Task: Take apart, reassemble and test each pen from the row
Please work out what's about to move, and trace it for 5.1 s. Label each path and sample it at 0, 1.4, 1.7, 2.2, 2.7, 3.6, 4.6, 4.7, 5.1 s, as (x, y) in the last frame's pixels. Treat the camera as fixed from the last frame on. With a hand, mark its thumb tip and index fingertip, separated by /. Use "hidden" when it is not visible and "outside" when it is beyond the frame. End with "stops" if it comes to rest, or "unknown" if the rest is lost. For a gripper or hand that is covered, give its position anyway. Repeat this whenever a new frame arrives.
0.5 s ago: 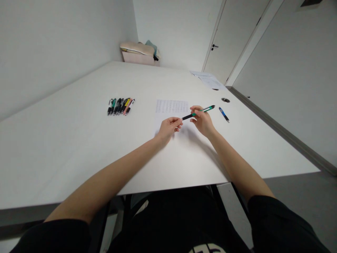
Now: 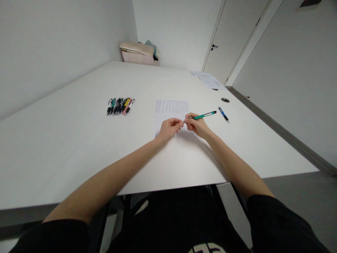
green pen with black grip: (200, 117) (194, 101) (193, 102) stops
left hand: (185, 123)/(183, 124) (166, 129)/(166, 127) stops
right hand: (184, 121)/(187, 120) (184, 106)/(188, 106) (185, 107)/(186, 108) stops

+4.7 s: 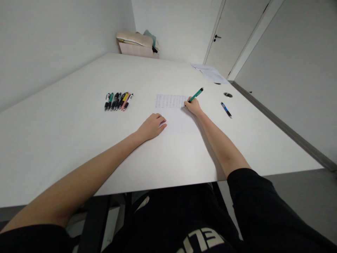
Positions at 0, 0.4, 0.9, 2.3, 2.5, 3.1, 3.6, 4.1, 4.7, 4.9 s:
green pen with black grip: (193, 98) (193, 97) (205, 99) (200, 113) (199, 112) (200, 115) (201, 116) (201, 115) (200, 115) (198, 113)
right hand: (186, 103)/(187, 104) (186, 102)/(187, 104) (194, 95)/(198, 99) (188, 109)/(191, 114) (191, 107)/(192, 110) (221, 110)/(217, 113) (217, 111)/(217, 114) (216, 111)/(217, 115) (217, 105)/(214, 110) (215, 103)/(210, 104)

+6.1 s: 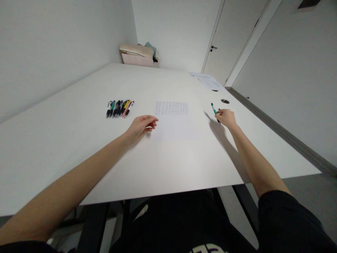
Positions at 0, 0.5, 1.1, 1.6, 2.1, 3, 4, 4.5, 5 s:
white pen with black grip: (130, 108) (130, 108) (130, 108) (130, 108) (130, 108) (130, 107) (180, 120) stops
left hand: (156, 119)/(157, 121) (145, 119)/(145, 121) (145, 119)/(146, 122) (148, 121)/(148, 123) (125, 113)/(124, 113) (129, 114)/(125, 114) (170, 122)/(168, 121) stops
right hand: (216, 116)/(215, 114) (222, 117)/(221, 116) (218, 114)/(219, 115) (192, 125)/(193, 126) (192, 125)/(194, 126) (191, 125)/(192, 126) (192, 119)/(192, 119) (192, 121)/(193, 120) (191, 122)/(192, 122)

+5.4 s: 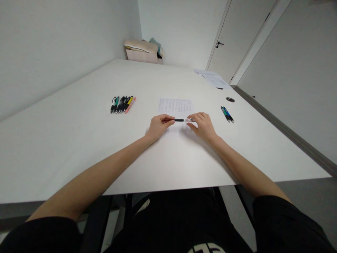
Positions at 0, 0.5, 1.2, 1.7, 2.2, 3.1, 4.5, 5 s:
left hand: (175, 122)/(174, 119) (176, 123)/(176, 119) (177, 123)/(176, 125) (175, 124)/(176, 120) (174, 121)/(173, 126) (174, 122)/(174, 122) stops

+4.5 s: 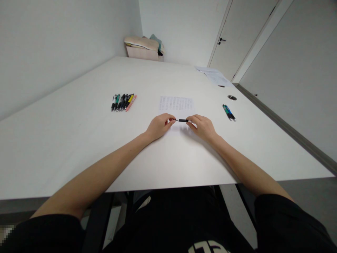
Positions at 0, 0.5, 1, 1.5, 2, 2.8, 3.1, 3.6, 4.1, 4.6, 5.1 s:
white pen with black grip: (189, 121) (189, 121) (190, 122) (193, 122) (201, 118) (205, 121) (195, 124) (195, 123) (196, 123) (196, 123) (199, 122)
thin ink refill: hidden (177, 121) (177, 121) (177, 121) (175, 117) (179, 118) (184, 120) (187, 120) (188, 120) stops
small silver pen tip cone: (175, 120) (173, 121) (172, 121) (168, 121) (164, 118) (168, 119) (174, 121) (177, 121) (178, 121) (178, 121) (175, 119)
left hand: (174, 121)/(176, 120) (175, 124)/(174, 121) (174, 123)/(176, 120) (169, 122)/(170, 122) (165, 118)/(167, 118) (170, 120)/(170, 120) (176, 122)/(177, 122) (181, 124)/(181, 121) (179, 123)/(181, 120) (180, 123)/(181, 121) (175, 120)/(176, 118)
right hand: (188, 123)/(186, 121) (188, 123)/(186, 121) (189, 125)/(187, 122) (192, 124)/(190, 121) (200, 120)/(197, 117) (193, 116)/(193, 116) (185, 123)/(183, 118) (184, 122)/(184, 122) (185, 122)/(185, 122) (185, 121)/(186, 122) (188, 120)/(188, 120)

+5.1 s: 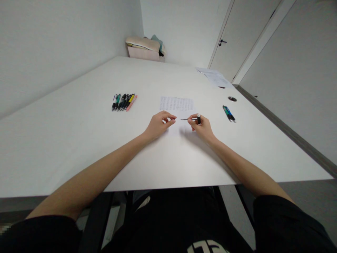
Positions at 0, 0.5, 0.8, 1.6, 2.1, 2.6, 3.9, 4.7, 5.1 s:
thin ink refill: (190, 119) (191, 119) (191, 119) (191, 119) (188, 121) (186, 123) (180, 119) (184, 116) (184, 115)
small silver pen tip cone: (175, 119) (166, 124) (161, 132) (159, 132) hidden hidden (159, 133) stops
small metal pen spring: (183, 119) (184, 119) (184, 119) (185, 119) (181, 121) (179, 123) (171, 118) (167, 112) (171, 127)
left hand: (175, 121)/(176, 118) (165, 125)/(166, 124) (161, 131)/(165, 131) (157, 133)/(161, 132) (172, 124)/(172, 122) (179, 125)/(178, 126) (170, 120)/(170, 120) (165, 114)/(164, 114) (169, 128)/(168, 128)
right hand: (188, 120)/(189, 121) (189, 120)/(189, 121) (189, 120)/(190, 121) (189, 120)/(189, 121) (186, 121)/(186, 122) (183, 124)/(184, 124) (190, 120)/(190, 123) (194, 118)/(193, 120) (194, 117)/(194, 120)

